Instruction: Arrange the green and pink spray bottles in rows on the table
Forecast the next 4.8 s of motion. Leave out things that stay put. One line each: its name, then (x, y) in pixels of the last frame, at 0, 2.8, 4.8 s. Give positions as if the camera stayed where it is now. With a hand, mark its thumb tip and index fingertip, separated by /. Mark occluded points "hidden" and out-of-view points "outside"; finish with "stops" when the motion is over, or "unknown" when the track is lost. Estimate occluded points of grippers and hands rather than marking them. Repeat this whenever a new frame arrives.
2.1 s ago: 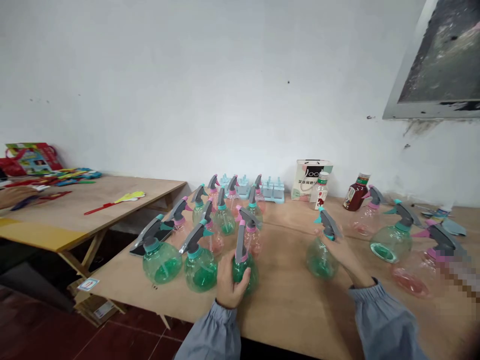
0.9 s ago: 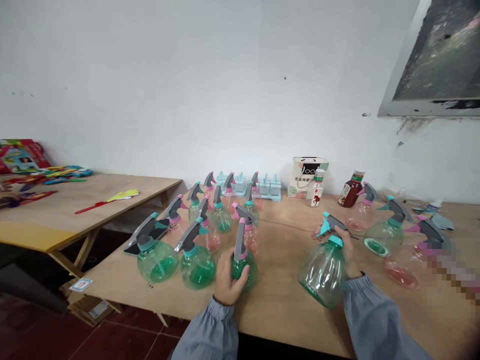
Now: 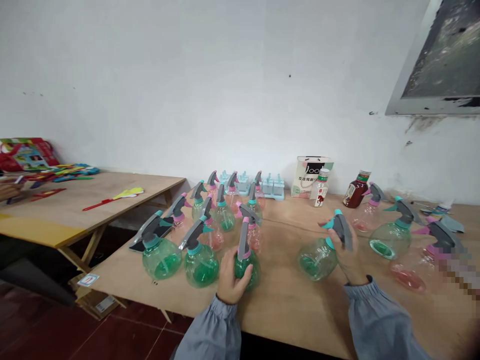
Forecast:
green spray bottle with teal trigger: (321, 254) (285, 200) (285, 200)
pink spray bottle: (419, 264) (324, 252) (288, 222)
right hand: (326, 227)/(329, 221) (335, 220)/(321, 214) (355, 219)/(368, 208)

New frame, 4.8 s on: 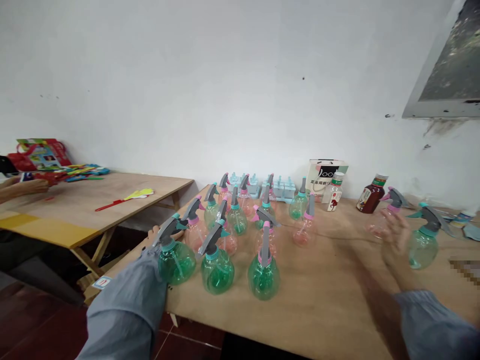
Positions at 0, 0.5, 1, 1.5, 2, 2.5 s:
green spray bottle with teal trigger: (424, 243) (399, 246) (378, 248) (345, 239) (337, 249) (323, 261)

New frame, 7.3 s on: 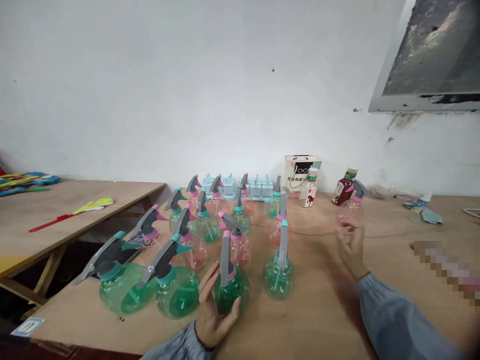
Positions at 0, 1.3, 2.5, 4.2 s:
green spray bottle with teal trigger: (279, 270) (328, 287) (331, 290) (381, 235)

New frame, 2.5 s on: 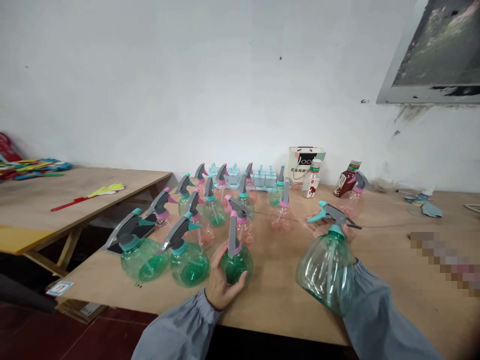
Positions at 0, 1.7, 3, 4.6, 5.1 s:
pink spray bottle: (282, 215) (282, 215) (303, 265) (377, 252) (404, 248)
green spray bottle with teal trigger: (329, 265) (377, 220) stops
right hand: (345, 222)/(325, 218) (389, 217)/(404, 213) (315, 221)/(303, 215) (410, 228)/(400, 224) (411, 223)/(407, 224)

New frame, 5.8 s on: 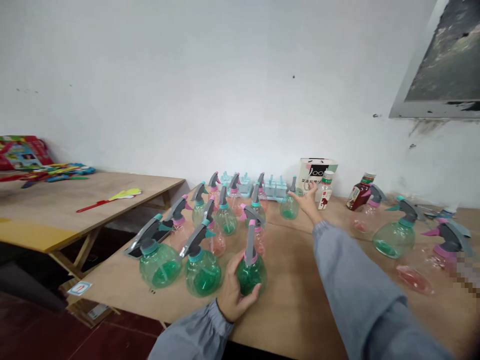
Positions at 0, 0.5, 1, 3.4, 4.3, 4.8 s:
green spray bottle with teal trigger: (289, 204) (298, 234) (333, 278) outside stops
green spray bottle with pink trigger: (251, 270) (251, 270) (251, 270) (270, 295) (326, 260) (339, 270)
left hand: (254, 282)/(243, 255) (255, 282)/(243, 255) (255, 281)/(243, 254) (272, 313)/(261, 275) (270, 242)/(257, 230) (267, 230)/(242, 217)
right hand: (288, 193)/(307, 180) (299, 203)/(298, 203) (342, 229)/(337, 231) (400, 303)/(398, 287) (331, 227)/(311, 229) (347, 229)/(326, 226)

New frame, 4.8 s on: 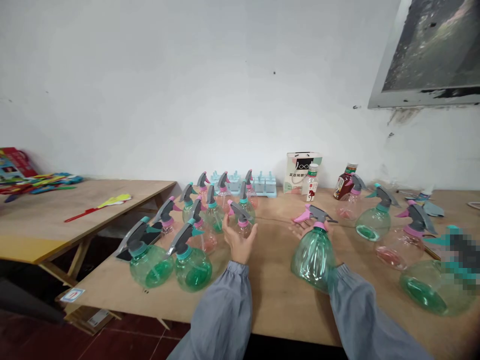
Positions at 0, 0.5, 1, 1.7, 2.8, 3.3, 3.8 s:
green spray bottle with pink trigger: (315, 254) (316, 267) (313, 266) (324, 228) (320, 203) stops
pink spray bottle: (242, 231) (246, 230) (246, 231) (246, 230) (257, 233) (290, 252) (304, 260)
left hand: (254, 224)/(229, 213) (255, 225)/(231, 213) (256, 226)/(234, 213) (256, 227)/(235, 213) (270, 234)/(245, 216) (298, 270)/(287, 240) (256, 213)/(235, 203)
right hand: (324, 217)/(307, 215) (323, 225)/(307, 230) (320, 224)/(304, 217) (334, 211)/(334, 205) (312, 210)/(325, 199) (284, 240)/(279, 225) (307, 219)/(290, 217)

